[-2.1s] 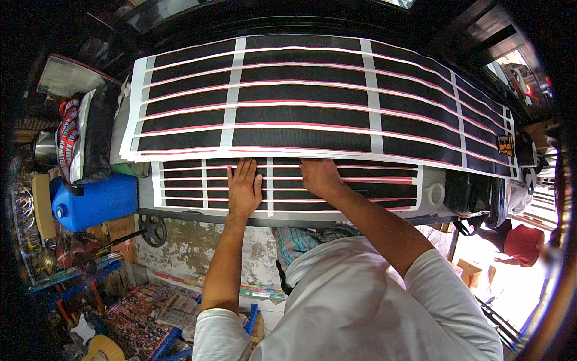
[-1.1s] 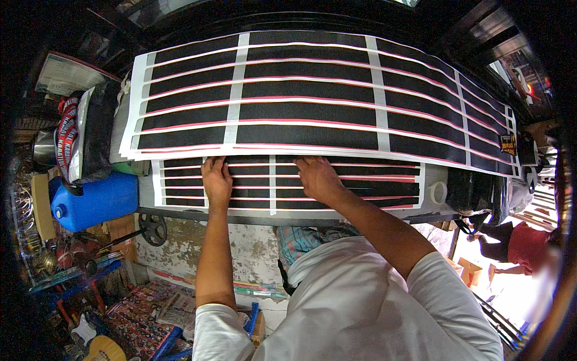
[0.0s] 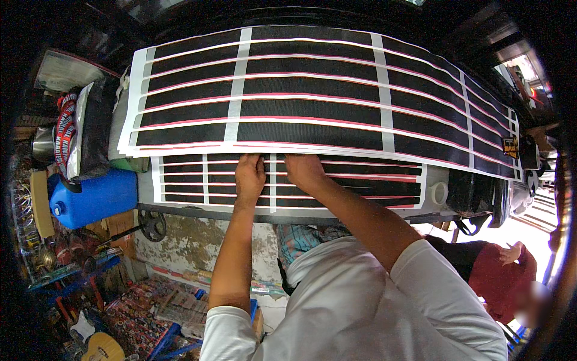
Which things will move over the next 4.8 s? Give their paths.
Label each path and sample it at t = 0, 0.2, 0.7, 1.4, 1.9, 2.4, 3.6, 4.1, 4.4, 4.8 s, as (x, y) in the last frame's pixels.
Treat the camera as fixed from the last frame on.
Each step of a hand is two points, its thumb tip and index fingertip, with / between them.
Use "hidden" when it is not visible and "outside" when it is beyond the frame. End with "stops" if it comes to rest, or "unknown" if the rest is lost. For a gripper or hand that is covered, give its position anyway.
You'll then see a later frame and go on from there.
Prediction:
left hand: (260, 160)/(260, 152) (262, 157)/(261, 150) (262, 158)/(262, 149) (261, 159)/(261, 151) (262, 159)/(262, 150) (263, 158)/(262, 149) (262, 159)/(262, 152) (265, 160)/(265, 154) (269, 164)/(268, 159) (273, 163)/(273, 149)
right hand: (289, 166)/(287, 152) (286, 162)/(286, 149) (283, 160)/(285, 148) (281, 161)/(284, 146) (282, 168)/(284, 149) (287, 170)/(289, 150) (288, 156)/(292, 148) (289, 150)/(291, 134) (289, 153)/(290, 134) (285, 151)/(287, 130)

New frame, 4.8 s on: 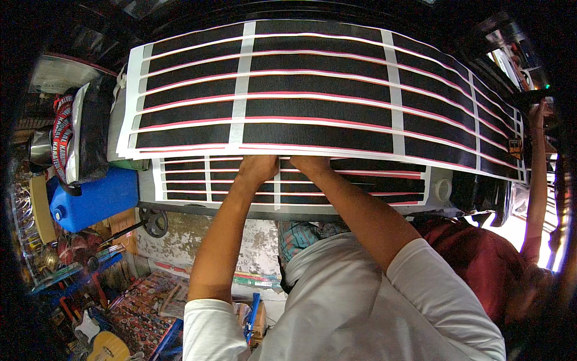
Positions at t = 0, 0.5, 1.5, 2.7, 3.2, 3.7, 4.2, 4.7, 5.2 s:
left hand: (276, 159)/(276, 144) (281, 155)/(287, 133) (259, 171)/(257, 157) (227, 164)/(220, 150) (237, 165)/(231, 151) (243, 166)/(234, 152) (267, 168)/(256, 151) (282, 165)/(271, 153) (279, 164)/(272, 148)
right hand: (288, 147)/(290, 125) (281, 143)/(288, 120) (300, 145)/(303, 127) (302, 139)/(305, 122) (301, 143)/(304, 125) (299, 139)/(302, 122) (293, 144)/(296, 128) (289, 142)/(290, 129) (286, 140)/(289, 127)

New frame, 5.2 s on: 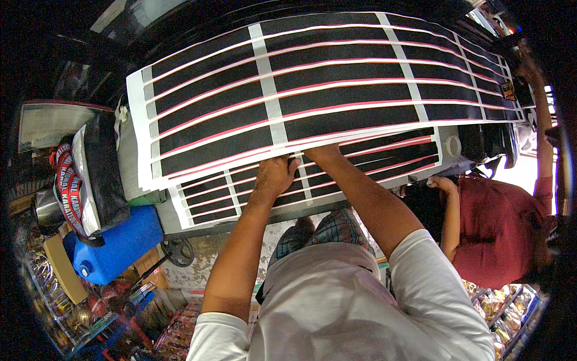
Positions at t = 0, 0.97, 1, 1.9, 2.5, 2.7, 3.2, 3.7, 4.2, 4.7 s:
left hand: (298, 161)/(286, 147) (293, 160)/(286, 149) (293, 160)/(287, 149) (293, 156)/(291, 148) (304, 137)/(292, 110) (305, 135)/(293, 108) (277, 156)/(271, 138) (185, 223)/(174, 228) (194, 209)/(193, 208) (252, 194)/(259, 191)
right hand: (298, 136)/(298, 123) (293, 138)/(297, 116) (293, 138)/(296, 115) (299, 131)/(305, 109) (313, 123)/(309, 106) (320, 122)/(311, 107) (300, 136)/(308, 115) (356, 213)/(359, 207) (359, 202)/(362, 197) (351, 211)/(350, 206)

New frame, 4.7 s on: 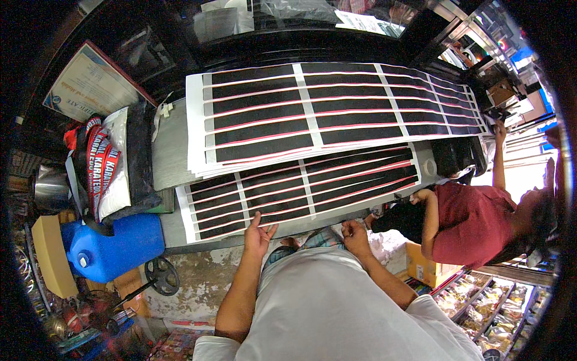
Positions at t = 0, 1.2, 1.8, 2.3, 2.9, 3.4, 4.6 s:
left hand: (257, 213)/(262, 211) (295, 212)/(299, 216) (296, 210)/(303, 213) (252, 215)/(261, 207) (279, 207)/(286, 204) (282, 211)/(288, 209) (249, 236)/(250, 236)
right hand: (345, 228)/(344, 225) (323, 217)/(323, 209) (320, 217)/(319, 210) (319, 215)/(320, 208) (316, 187)/(311, 170) (309, 183)/(307, 170) (307, 170)/(302, 161)

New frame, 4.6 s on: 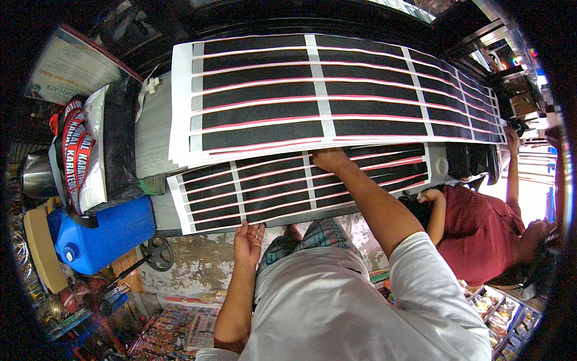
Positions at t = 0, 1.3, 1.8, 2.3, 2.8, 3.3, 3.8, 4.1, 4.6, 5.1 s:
white paper sheet with taped black and red straps: (310, 180) (287, 180) stops
left hand: (244, 221)/(245, 222) (155, 227)/(155, 223) (237, 210)/(219, 193) (247, 208)/(235, 189) (251, 207)/(237, 187) unknown
right hand: (312, 154)/(307, 144) (286, 152)/(287, 136) (283, 172)/(286, 150) (359, 154)/(367, 143) (387, 166)/(395, 153) (382, 197)/(386, 183) (390, 190)/(396, 179) stops

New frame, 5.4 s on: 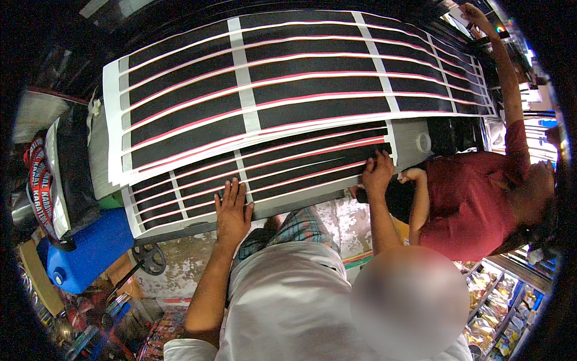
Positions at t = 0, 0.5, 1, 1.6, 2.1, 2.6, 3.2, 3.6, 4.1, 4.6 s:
right hand: (371, 160)/(378, 151) (371, 159)/(376, 151) (373, 159)/(379, 148) (374, 159)/(379, 150) (375, 158)/(379, 151) (340, 168)/(338, 158) (303, 179)/(297, 169) (307, 177)/(304, 168) (341, 189)/(341, 180) (375, 156)/(388, 152)

